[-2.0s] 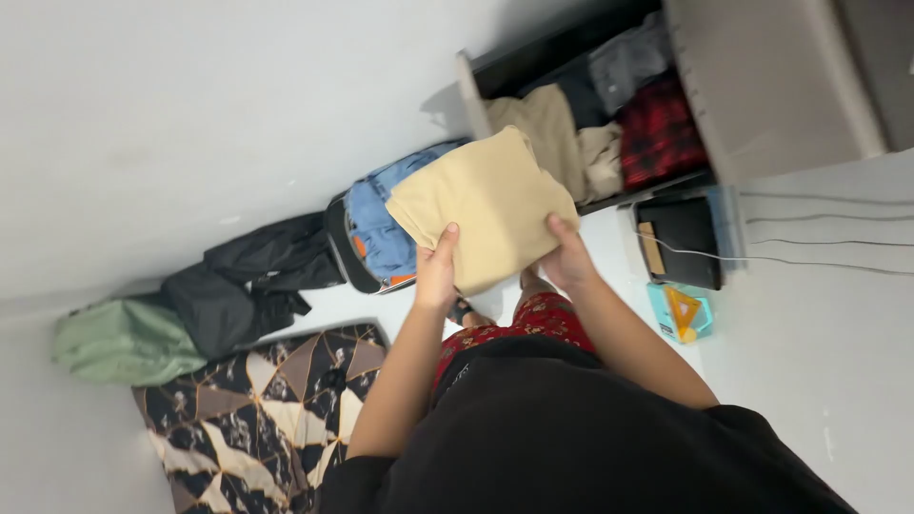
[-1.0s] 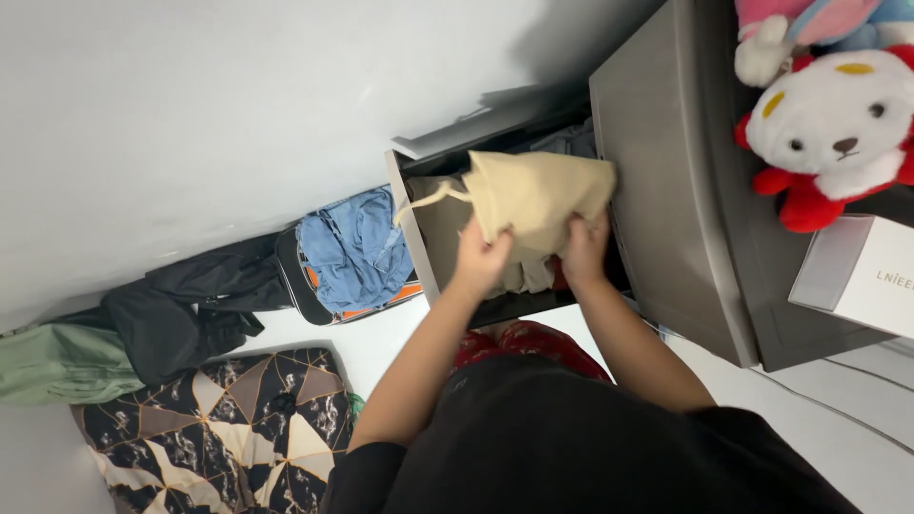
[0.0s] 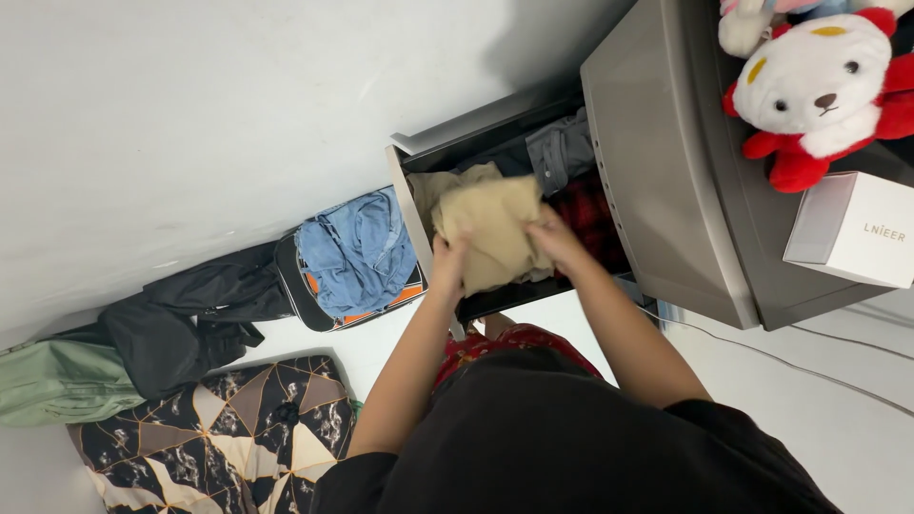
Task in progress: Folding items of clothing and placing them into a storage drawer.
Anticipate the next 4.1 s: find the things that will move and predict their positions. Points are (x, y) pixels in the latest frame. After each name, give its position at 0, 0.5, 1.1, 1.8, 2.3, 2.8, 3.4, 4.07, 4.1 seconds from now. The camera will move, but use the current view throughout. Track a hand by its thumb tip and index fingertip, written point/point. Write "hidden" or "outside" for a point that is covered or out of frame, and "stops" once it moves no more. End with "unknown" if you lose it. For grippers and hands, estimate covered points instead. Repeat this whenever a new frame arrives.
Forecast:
beige drawstring garment: (491, 231) (472, 230) (468, 240) (477, 251) (486, 265) (488, 262) (483, 252) (466, 226) (466, 226)
left hand: (458, 227)/(459, 220) (483, 256)/(462, 206) (486, 266)/(458, 209) (467, 234)/(443, 205) (467, 245)/(456, 230) (485, 299)/(470, 228) (481, 287)/(460, 236) (336, 330)/(318, 317) (328, 334)/(311, 322)
right hand: (525, 225)/(521, 204) (497, 231)/(491, 215) (483, 236)/(488, 208) (474, 238)/(477, 205) (494, 256)/(488, 237) (485, 255)/(497, 223) (499, 274)/(489, 220) (373, 265)/(370, 265) (367, 267)/(364, 267)

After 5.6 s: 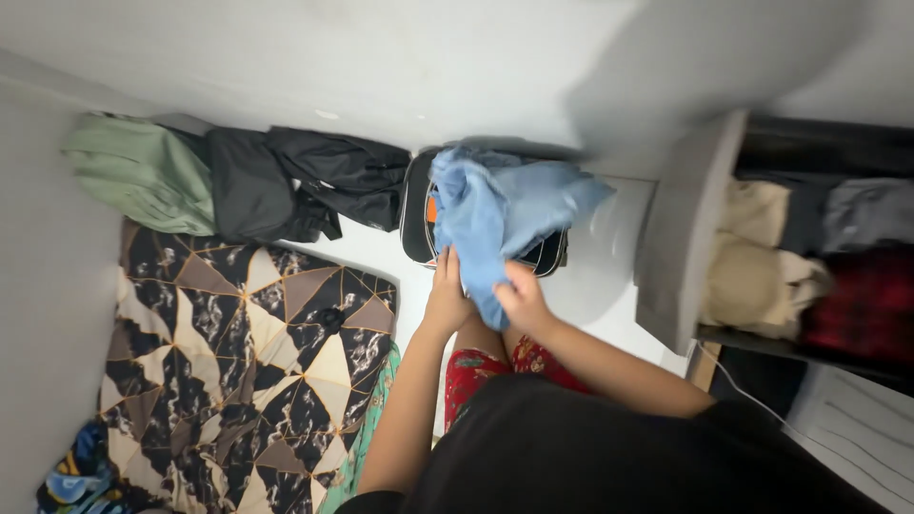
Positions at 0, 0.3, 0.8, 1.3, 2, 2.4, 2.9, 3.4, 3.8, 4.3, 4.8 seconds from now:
light blue denim garment with straps: (488, 221) (479, 234) (457, 244) (498, 258) (486, 258) (511, 310) (520, 323) (515, 306) (525, 311) (544, 326) (541, 302)
left hand: (476, 288)/(457, 246) (456, 274)/(449, 260) (454, 249)/(428, 227) (468, 313)/(431, 295) (473, 330)/(464, 305) (479, 329)/(473, 303) (481, 318)/(496, 302) (550, 351)/(508, 333) (498, 346)/(499, 335) (457, 345)/(460, 341) (503, 310)/(492, 287)
right hand: (498, 285)/(486, 272) (510, 310)/(499, 290) (542, 253)/(521, 219) (582, 205)/(538, 214) (583, 327)/(554, 289) (568, 330)/(570, 318) (581, 357)/(567, 361) (546, 337)/(547, 328) (588, 351)/(551, 322) (600, 279)/(548, 293) (573, 270)/(528, 305)

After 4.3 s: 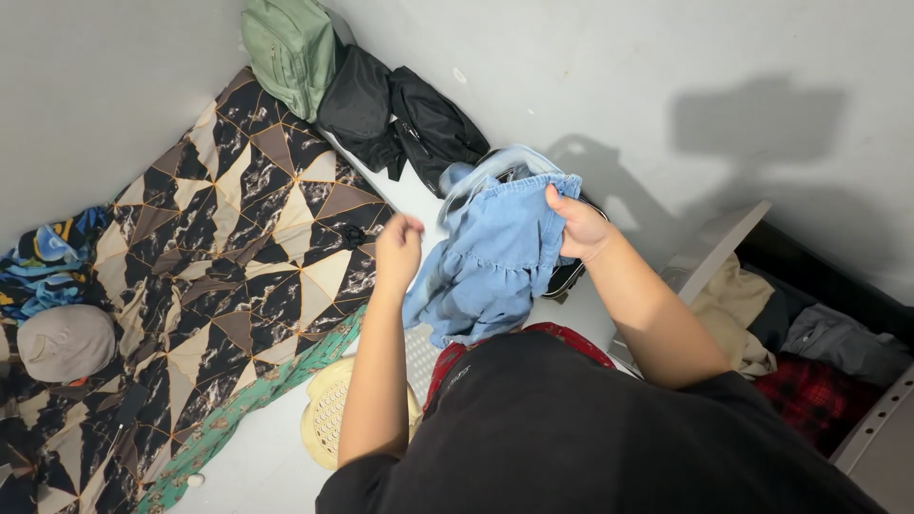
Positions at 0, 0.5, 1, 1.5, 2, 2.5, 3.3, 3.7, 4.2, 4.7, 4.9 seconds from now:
light blue denim garment with straps: (493, 254) (501, 256) (527, 242) (502, 248) (488, 225) (497, 233) (484, 222) (486, 221) (508, 233) (501, 212) (495, 215)
left hand: (415, 227)/(419, 229) (467, 239)/(468, 222) (459, 220)/(488, 237) (452, 240)/(453, 245) (395, 238)/(390, 221) (405, 264)/(395, 245) (397, 242)/(405, 246) (353, 233)/(352, 233) (412, 280)/(390, 251) (385, 253)/(375, 237) (383, 254)/(374, 245)
right hand: (550, 187)/(506, 197) (534, 183)/(486, 205) (613, 147)/(560, 155) (564, 187)/(531, 202) (589, 218)/(567, 196) (580, 201)/(582, 175) (570, 214)/(565, 195) (629, 171)/(622, 183) (618, 175)/(610, 185) (621, 202)/(625, 193) (620, 195)/(611, 192)

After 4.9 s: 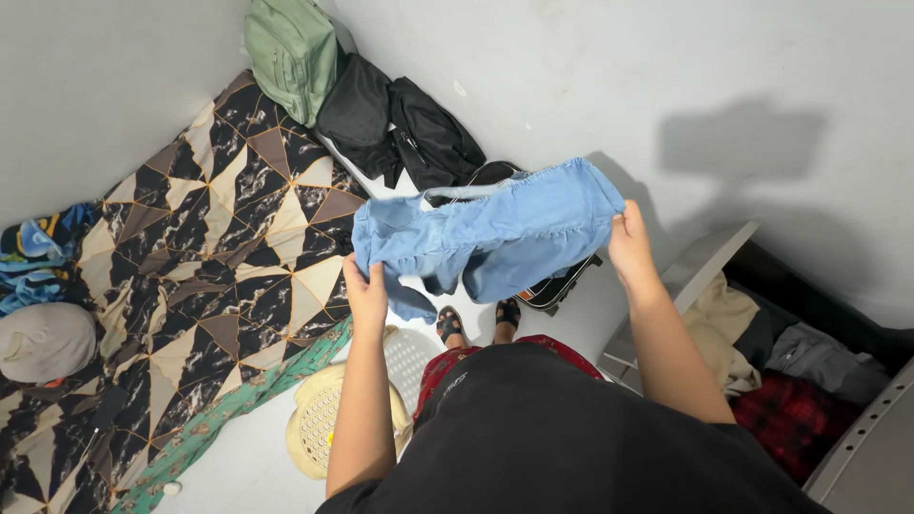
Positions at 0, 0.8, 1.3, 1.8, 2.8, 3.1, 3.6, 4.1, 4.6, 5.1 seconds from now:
light blue denim garment with straps: (493, 228) (504, 243) (493, 225) (497, 229) (486, 233) (495, 217) (502, 233) (491, 228) (484, 211) (483, 221)
left hand: (380, 264)/(371, 254) (407, 287)/(390, 264) (456, 248)/(457, 238) (462, 256)/(460, 237) (444, 240)/(441, 208) (432, 223)/(441, 185) (438, 238)/(439, 209) (444, 262)/(449, 232) (403, 252)/(428, 233) (446, 262)/(449, 235)
right hand: (614, 213)/(606, 209) (610, 213)/(610, 205) (557, 225)/(554, 208) (519, 256)/(507, 240) (534, 237)/(537, 217) (555, 223)/(557, 209) (586, 212)/(569, 163) (542, 197)/(529, 178) (547, 208)/(531, 193) (542, 257)/(525, 228)

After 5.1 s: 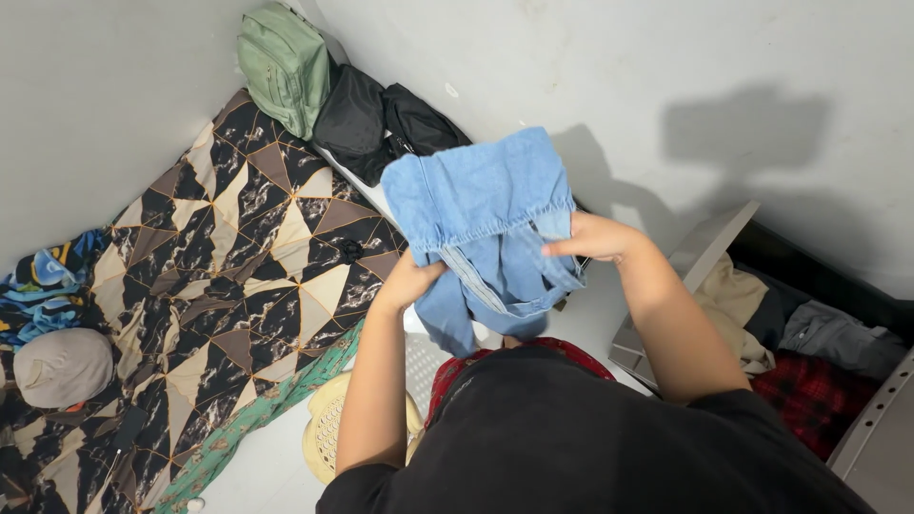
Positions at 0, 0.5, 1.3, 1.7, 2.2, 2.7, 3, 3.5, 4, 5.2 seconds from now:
light blue denim garment with straps: (483, 221) (490, 246) (488, 224) (490, 214) (503, 227) (491, 228) (500, 235) (498, 249) (492, 236) (507, 242)
left hand: (448, 265)/(449, 238) (406, 227)/(410, 206) (440, 246)/(448, 233) (454, 258)/(446, 232) (471, 280)/(397, 195) (402, 221)/(410, 200) (452, 235)/(422, 193) (427, 244)/(434, 216) (440, 277)/(443, 228) (463, 223)/(468, 191)
right hand: (544, 254)/(525, 226) (559, 221)/(551, 215) (548, 202)/(535, 191) (550, 225)/(542, 192) (544, 224)/(544, 181) (562, 216)/(547, 188) (544, 221)/(536, 199) (606, 205)/(547, 209) (536, 198)/(528, 175) (525, 192)/(505, 190)

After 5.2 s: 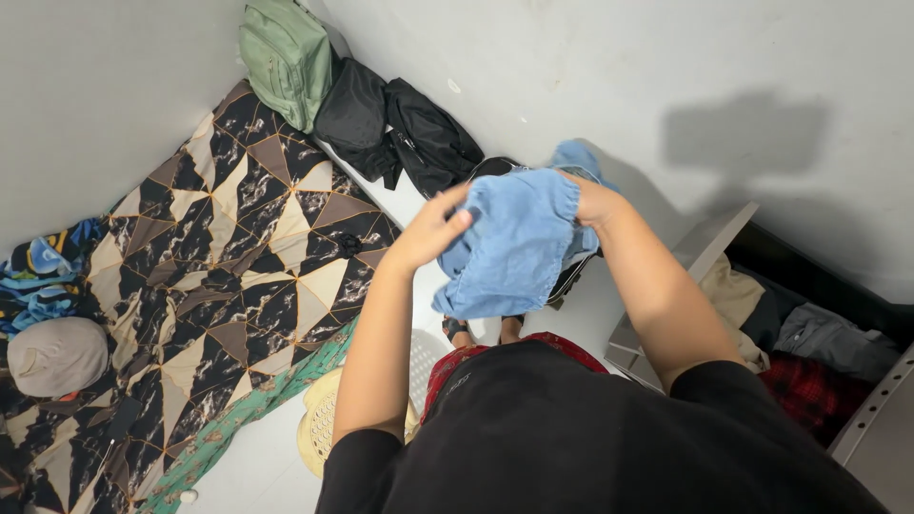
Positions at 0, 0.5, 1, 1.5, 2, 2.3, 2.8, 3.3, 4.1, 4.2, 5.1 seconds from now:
light blue denim garment with straps: (511, 240) (485, 233) (470, 210) (489, 218) (469, 221) (482, 225) (520, 239) (500, 233) (464, 212) (455, 196) (484, 209)
left hand: (468, 220)/(473, 188) (472, 227)/(477, 210) (440, 217)/(462, 197) (439, 245)/(460, 217) (423, 229)/(445, 199) (437, 226)/(463, 189) (483, 225)/(514, 206) (445, 210)/(433, 193) (456, 234)/(449, 210) (493, 252)/(474, 223) (447, 223)/(451, 208)
right hand: (530, 190)/(509, 188) (522, 178)/(526, 141) (483, 295)/(505, 235) (496, 237)/(505, 196) (503, 258)/(508, 217) (542, 251)/(529, 228) (541, 236)/(529, 221) (530, 204)/(516, 198) (544, 217)/(538, 205) (544, 225)/(522, 217) (546, 210)/(510, 209)

